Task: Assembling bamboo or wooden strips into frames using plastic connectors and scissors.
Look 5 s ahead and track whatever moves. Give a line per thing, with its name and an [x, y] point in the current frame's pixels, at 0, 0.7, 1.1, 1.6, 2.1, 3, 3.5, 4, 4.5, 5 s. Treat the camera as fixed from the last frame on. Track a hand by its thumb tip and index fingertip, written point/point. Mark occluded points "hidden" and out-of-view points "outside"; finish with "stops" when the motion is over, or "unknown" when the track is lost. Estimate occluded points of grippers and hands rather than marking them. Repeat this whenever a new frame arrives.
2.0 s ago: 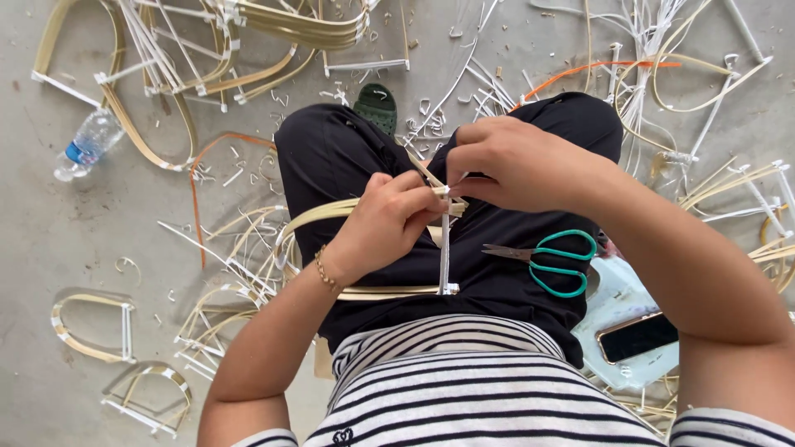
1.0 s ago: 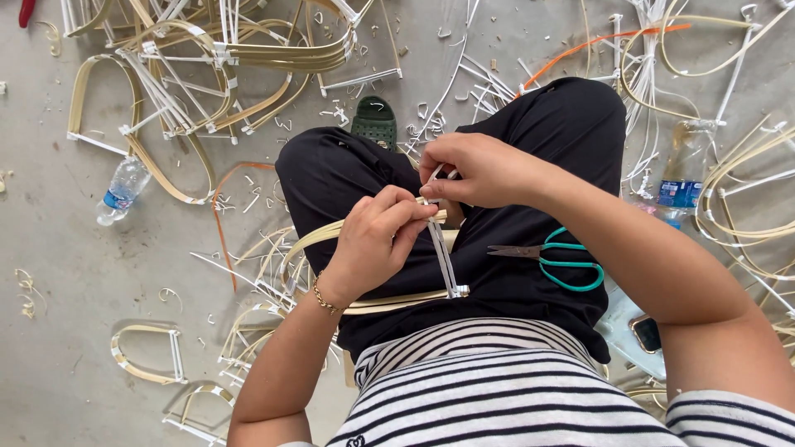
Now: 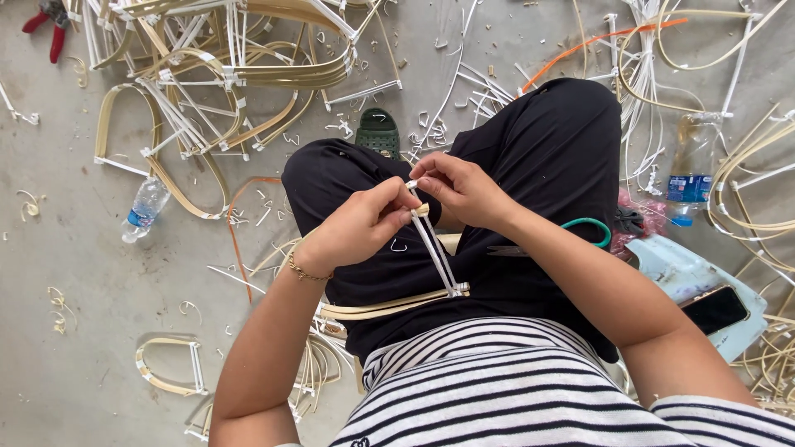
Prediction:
U-shaped bamboo frame with white crossbars: [383, 264] [380, 269] [371, 272] [367, 271] [366, 275] [369, 271] [366, 266] [370, 265] stops
left hand: [409, 213]/[411, 208] [410, 202]/[412, 201] [423, 208]/[428, 204] [408, 201]/[415, 200] [410, 212]/[416, 208] [416, 215]/[430, 203] [414, 201]/[423, 190] [413, 210]/[422, 195] [421, 203]/[411, 197] [416, 219]/[410, 215]
right hand: [421, 183]/[415, 174] [399, 226]/[399, 222] [429, 215]/[437, 209] [478, 176]/[478, 164] [424, 231]/[433, 224] [416, 165]/[424, 162] [435, 241]/[429, 230] [446, 246]/[439, 238] [447, 236]/[437, 224] [436, 196]/[422, 189]

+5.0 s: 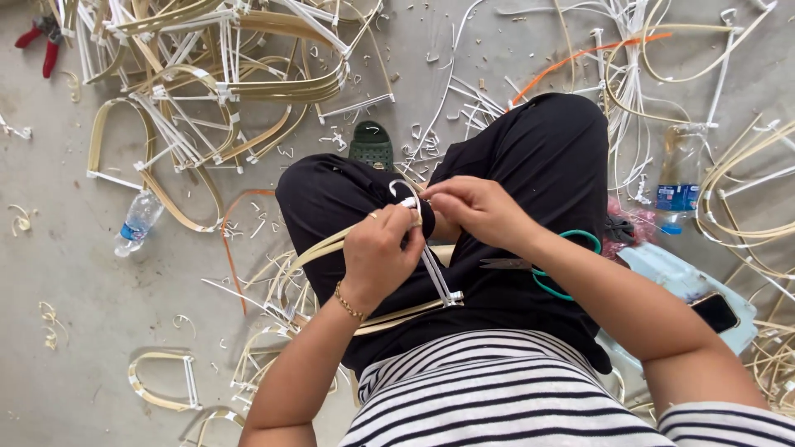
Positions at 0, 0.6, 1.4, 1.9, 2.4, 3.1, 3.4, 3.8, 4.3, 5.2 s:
right hand: [437, 202]/[423, 195] [456, 226]/[444, 218] [429, 200]/[423, 201] [434, 229]/[425, 226] [432, 228]/[434, 219] [435, 224]/[427, 214] [438, 223]/[424, 213] [426, 221]/[426, 196] [429, 209]/[417, 200] [424, 204]/[414, 197]

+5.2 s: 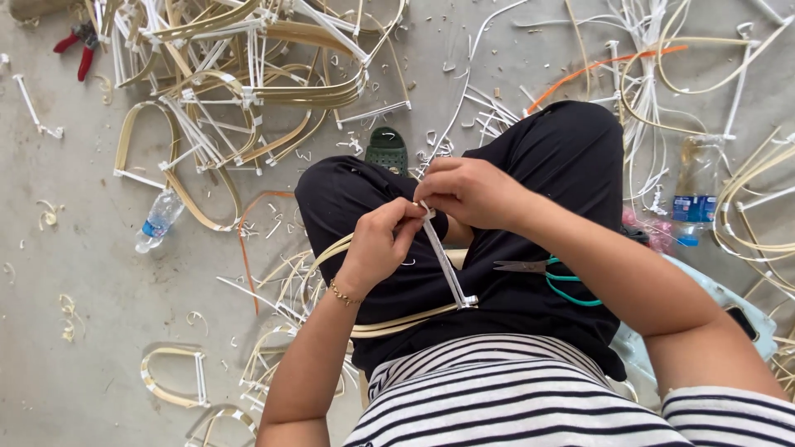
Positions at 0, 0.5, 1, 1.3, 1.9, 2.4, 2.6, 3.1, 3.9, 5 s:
U-shaped bamboo frame with white crossbars: [388, 274] [384, 270] [384, 270] [389, 266] [382, 260] [371, 266] [371, 266] [378, 261] [334, 273] [368, 293]
teal-handled scissors: [555, 271] [555, 271] [555, 271] [555, 271] [569, 261] [464, 259] [460, 254] [562, 255] [560, 266] [560, 266]
left hand: [421, 218]/[421, 209] [421, 214]/[427, 203] [418, 223]/[425, 215] [415, 221]/[425, 208] [406, 209]/[414, 187] [383, 202]/[390, 186] [388, 204]/[395, 188] [372, 185]/[371, 170] [329, 200]/[354, 189] [430, 261]/[424, 249]
right hand: [432, 202]/[423, 195] [441, 212]/[430, 203] [431, 230]/[438, 228] [473, 225]/[473, 218] [573, 273]/[562, 234] [454, 217]/[432, 264] [446, 217]/[431, 260] [563, 281]/[565, 233] [389, 252]/[409, 255] [444, 254]/[442, 244]

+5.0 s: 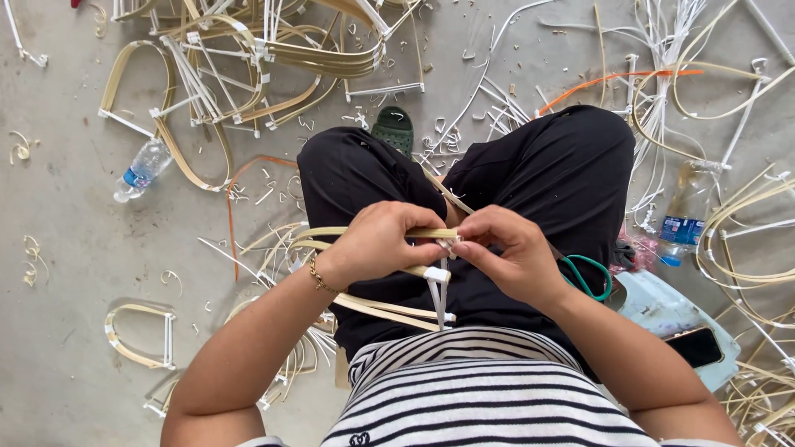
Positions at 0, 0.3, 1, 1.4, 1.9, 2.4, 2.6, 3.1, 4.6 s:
left hand: [445, 252]/[439, 239] [441, 257]/[439, 242] [442, 260]/[442, 244] [451, 258]/[449, 241] [450, 267]/[432, 251] [442, 263]/[420, 231] [445, 264]/[432, 231] [441, 238]/[444, 226] [441, 264]/[451, 251]
right hand: [460, 246]/[459, 236] [532, 205]/[531, 210] [502, 179]/[498, 168] [473, 226]/[455, 206] [471, 245]/[462, 232] [464, 242]/[460, 231] [458, 240]/[452, 231] [447, 238]/[438, 232] [452, 271]/[442, 259]

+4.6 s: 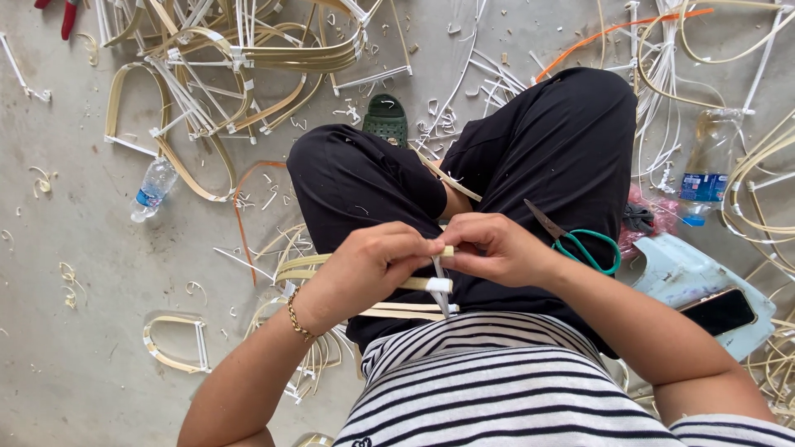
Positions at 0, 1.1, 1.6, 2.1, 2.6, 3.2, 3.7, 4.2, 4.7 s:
left hand: [428, 260]/[437, 246] [440, 251]/[447, 242] [430, 258]/[436, 245] [415, 243]/[417, 235] [414, 235]/[420, 228] [422, 239]/[426, 230] [415, 225]/[419, 220] [413, 235]/[408, 227] [420, 270]/[412, 256]
right hand: [444, 264]/[433, 253] [462, 253]/[468, 259] [428, 234]/[432, 243] [441, 242]/[442, 225] [444, 226]/[446, 223] [422, 206]/[425, 201] [460, 252]/[448, 245] [469, 263]/[453, 255] [422, 234]/[410, 238]

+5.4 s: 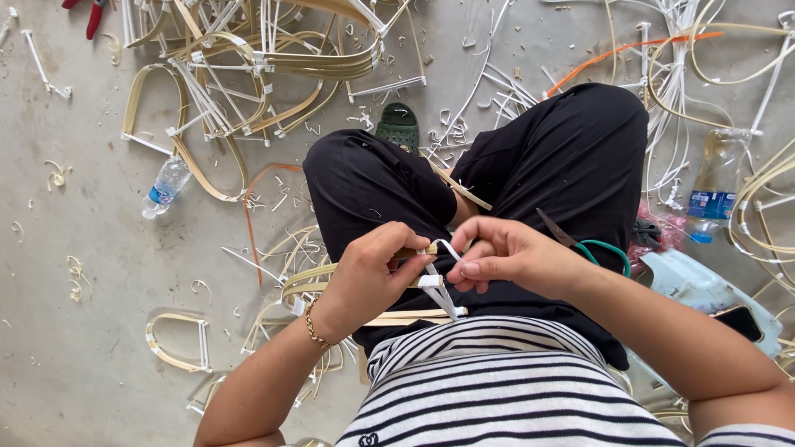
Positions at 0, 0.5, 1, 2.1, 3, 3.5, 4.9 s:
left hand: [431, 260]/[420, 247] [424, 243]/[416, 232] [428, 241]/[420, 227] [433, 241]/[433, 235] [442, 240]/[440, 234] [443, 241]/[433, 235] [435, 236]/[431, 229]
right hand: [468, 260]/[458, 249] [453, 247]/[433, 229] [452, 231]/[444, 225] [474, 246]/[466, 238] [466, 246]/[458, 232] [461, 233]/[454, 222] [455, 235]/[442, 220]

